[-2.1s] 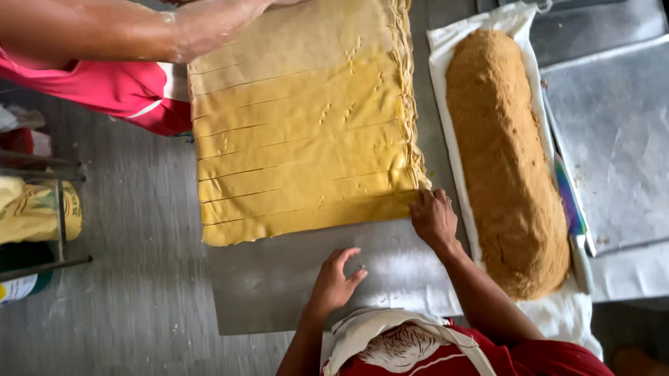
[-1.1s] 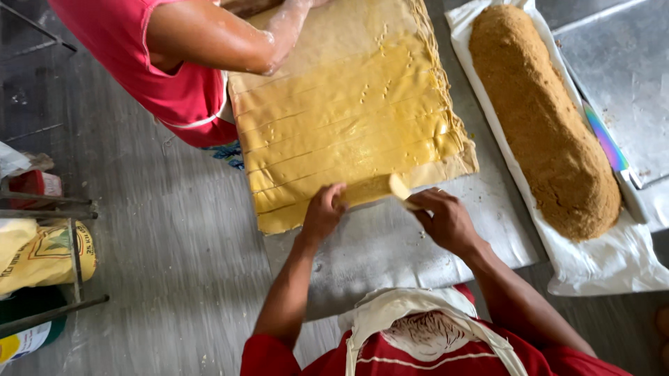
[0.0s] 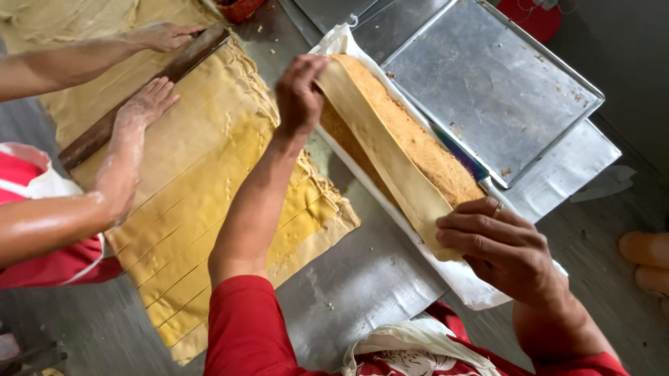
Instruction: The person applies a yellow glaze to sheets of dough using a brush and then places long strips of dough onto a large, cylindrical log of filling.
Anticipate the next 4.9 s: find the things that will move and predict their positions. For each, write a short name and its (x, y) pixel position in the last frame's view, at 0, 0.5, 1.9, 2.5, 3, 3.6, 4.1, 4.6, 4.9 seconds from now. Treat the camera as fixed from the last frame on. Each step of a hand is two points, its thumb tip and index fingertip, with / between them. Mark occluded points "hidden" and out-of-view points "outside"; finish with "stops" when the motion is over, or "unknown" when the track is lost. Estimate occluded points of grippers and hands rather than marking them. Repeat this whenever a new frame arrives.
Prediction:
long yellow dough strip: (385, 153) (390, 150) (400, 179) (319, 314) (339, 318) (339, 333) (333, 331) stops
left hand: (321, 72)/(332, 64) (366, 128)/(368, 103) (340, 181)/(334, 174) (272, 374)/(267, 368) (332, 348)/(320, 326) outside outside (256, 372)/(231, 369) (254, 367)/(231, 363)
right hand: (443, 247)/(440, 235) (458, 240)/(458, 228) (481, 198)/(475, 193) (402, 282)/(397, 276) (400, 321)/(388, 290) (348, 359)/(328, 335) (399, 372)/(383, 343) (402, 277)/(385, 255) (387, 228)/(375, 212)

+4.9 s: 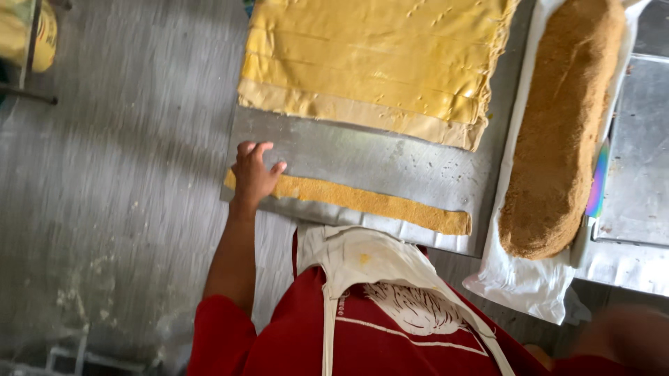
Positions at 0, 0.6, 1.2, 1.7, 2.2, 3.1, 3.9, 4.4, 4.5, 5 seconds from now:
long yellow dough strip: (361, 88) (361, 88) (358, 94) (346, 82) (388, 155) (587, 112) (617, 134) (403, 176) (381, 182) (361, 206)
left hand: (283, 166)/(269, 145) (266, 141)/(258, 121) (280, 120)/(278, 100) (300, 102)/(302, 79) (337, 55)/(343, 52) (568, 71)/(604, 44) (570, 73)/(572, 65) (313, 158)/(308, 149) (287, 180)/(284, 175) (345, 223)/(349, 189)
right hand: (571, 172)/(578, 151) (461, 125)/(477, 116) (460, 114)/(481, 116) (402, 118)/(408, 115) (483, 230)/(489, 232) (545, 238)/(553, 229) (614, 234)/(613, 228) (486, 211)/(490, 203) (466, 215)/(471, 208) (447, 247)/(451, 246)

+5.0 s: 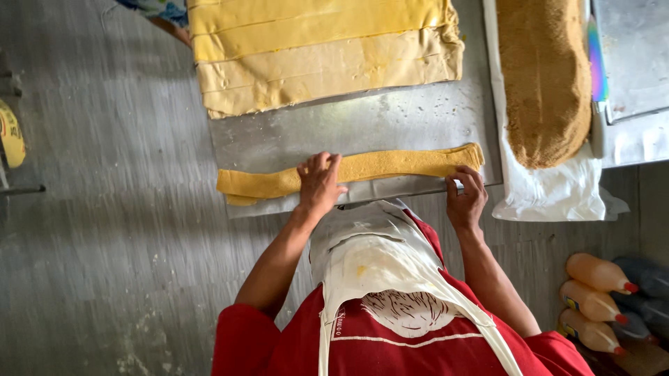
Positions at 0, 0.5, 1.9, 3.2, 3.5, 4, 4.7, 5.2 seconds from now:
long yellow dough strip: (320, 30) (320, 30) (322, 15) (513, 116) (588, 151) outside outside outside
left hand: (345, 190)/(336, 156) (254, 192)/(247, 151) (248, 119)/(239, 109) (409, 154)/(415, 102) (469, 143)/(473, 131) outside outside outside
right hand: (450, 178)/(454, 175) (345, 187)/(343, 161) outside (660, 129)/(666, 97) outside outside (556, 119)/(566, 110) (563, 110)/(565, 110)

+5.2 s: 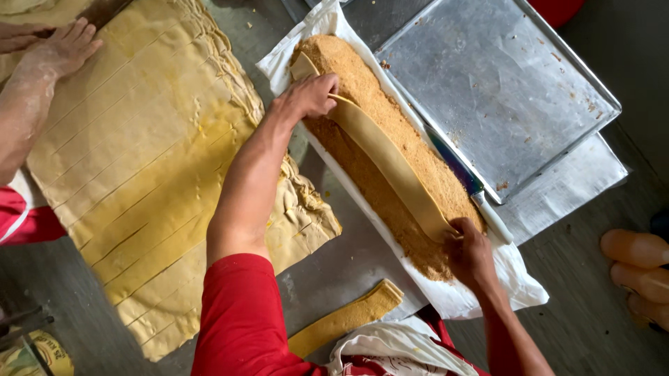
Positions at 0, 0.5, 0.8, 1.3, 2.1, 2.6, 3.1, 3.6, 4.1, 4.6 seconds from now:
long yellow dough strip: (382, 151) (342, 235) (304, 292) (336, 313) (323, 313) (322, 309) (316, 330) stops
long yellow dough strip: (186, 238) (186, 238) (186, 238) (186, 238) (186, 238) (186, 238) (186, 238) (186, 238) (181, 243) (190, 361)
left hand: (329, 102)/(328, 98) (282, 273)/(278, 264) outside/(228, 373) (324, 373)/(295, 343) outside outside outside outside (163, 323)/(155, 313) (132, 303)/(137, 295)
right hand: (444, 233)/(449, 226) (412, 277)/(414, 264) (360, 310)/(360, 300) (407, 332)/(403, 322) outside/(256, 368) outside/(243, 373) (263, 230)/(264, 213) (290, 162)/(292, 144) (223, 220)/(227, 214) outside

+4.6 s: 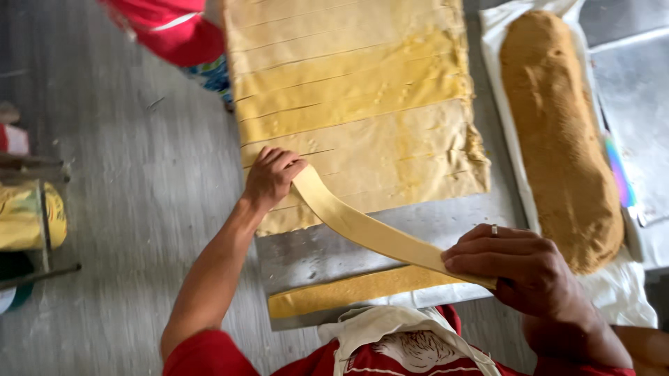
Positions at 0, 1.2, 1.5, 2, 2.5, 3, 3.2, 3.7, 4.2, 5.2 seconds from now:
long yellow dough strip: (366, 232) (540, 131) (538, 133) (559, 139) (404, 236) (412, 265) (413, 272) (410, 270) (405, 278) (401, 282)
left hand: (296, 167)/(306, 161) (539, 55)/(550, 45) (530, 36)/(530, 40) (513, 113)/(511, 111) (344, 274)/(338, 267) (406, 295)/(385, 258) (416, 276)/(413, 265) (430, 298)/(416, 268) (291, 314)/(296, 282) (281, 300)/(261, 293)
right hand: (472, 262)/(452, 257) (597, 224)/(603, 217) (594, 219)/(600, 218) (641, 211)/(646, 205) (499, 246)/(501, 238) (513, 292)/(513, 281) (520, 288)/(520, 278) (522, 283)/(523, 249) (375, 316)/(357, 284) (445, 94)/(452, 80)

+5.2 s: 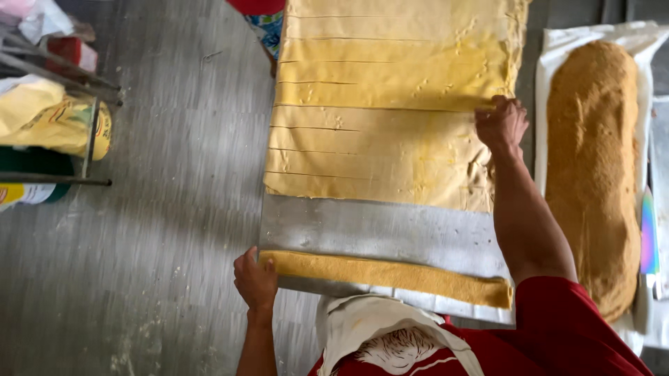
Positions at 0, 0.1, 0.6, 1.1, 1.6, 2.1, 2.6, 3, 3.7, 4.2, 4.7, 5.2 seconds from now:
long yellow dough strip: (395, 51) (395, 51) (395, 51) (386, 54) (350, 122) (527, 158) (631, 178) (612, 175) (634, 188) (407, 260) (395, 281) (404, 288)
left hand: (270, 261)/(254, 249) (272, 257)/(257, 248) (276, 247)/(270, 240) (280, 224)/(277, 216) (306, 84)/(310, 70) (455, 66)/(468, 54) (575, 138)/(609, 103) (592, 90)/(607, 86) (547, 129)/(543, 125) (331, 261)/(325, 254) (359, 278)/(348, 257) (403, 299)/(401, 268)
right hand: (481, 113)/(493, 101) (487, 95)/(499, 83) (491, 60)/(496, 51) (498, 45)/(499, 43) (413, 108)/(405, 115) (646, 241)/(647, 226) (621, 331)/(610, 304) (600, 287)/(612, 282) (660, 282)/(662, 279) (497, 288)/(501, 280) (487, 333)/(493, 318) (479, 324)/(486, 301)

